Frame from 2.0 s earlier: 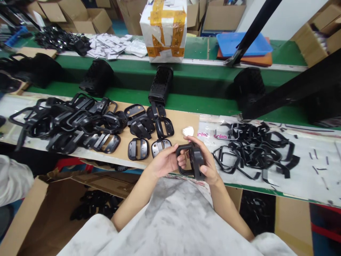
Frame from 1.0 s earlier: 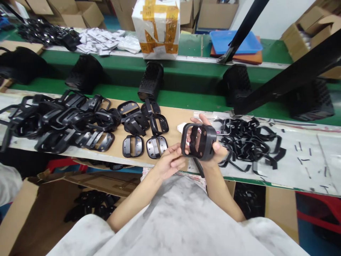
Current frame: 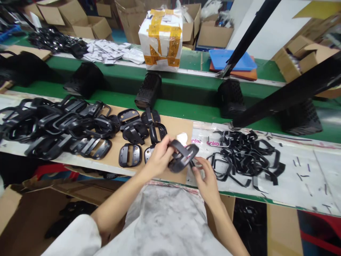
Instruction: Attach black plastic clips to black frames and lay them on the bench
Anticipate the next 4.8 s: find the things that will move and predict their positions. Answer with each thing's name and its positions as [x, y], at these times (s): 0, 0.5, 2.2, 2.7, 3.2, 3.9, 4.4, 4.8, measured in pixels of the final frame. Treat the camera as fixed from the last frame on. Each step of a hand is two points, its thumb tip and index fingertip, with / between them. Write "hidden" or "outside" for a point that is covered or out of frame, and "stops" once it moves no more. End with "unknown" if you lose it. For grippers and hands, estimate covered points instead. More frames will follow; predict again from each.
black plastic frame with clip: [183, 156] [186, 122] [185, 130] [186, 130] [185, 130] [197, 144] [194, 167] [194, 161]
hammer with white plastic-wrapped head: [192, 162] [199, 169] [198, 151] [195, 154] [192, 157] [216, 152] [211, 157] [210, 154]
left hand: [174, 145]/[177, 147] [177, 119]/[181, 118] [180, 130]/[176, 130] [179, 129]/[177, 131] [180, 129]/[178, 131] [194, 153]/[171, 162] [182, 161]/[179, 161] [187, 158]/[185, 154]
right hand: [195, 168]/[193, 156] [200, 170]/[194, 166] [196, 165]/[199, 154] unknown

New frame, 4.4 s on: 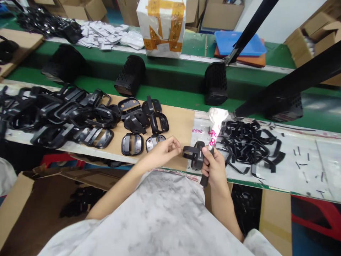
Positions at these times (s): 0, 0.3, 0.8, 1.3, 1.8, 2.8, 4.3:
black plastic frame with clip: [195, 154] [195, 149] [193, 135] [195, 135] [197, 136] [198, 136] [188, 134]
hammer with white plastic-wrapped head: [212, 146] [210, 143] [212, 148] [198, 166] [204, 162] [204, 161] [201, 151]
left hand: [183, 149]/[180, 149] [187, 147]/[186, 144] [189, 131]/[187, 129] [189, 130]/[188, 130] [187, 134]/[185, 135] [187, 134]/[185, 135] [190, 126]/[191, 127]
right hand: [202, 146]/[204, 151] [201, 141]/[204, 145] [208, 152]/[202, 150] [196, 164]/[191, 162] [201, 163]/[196, 165] [202, 162]/[197, 161] [197, 151]/[197, 144]

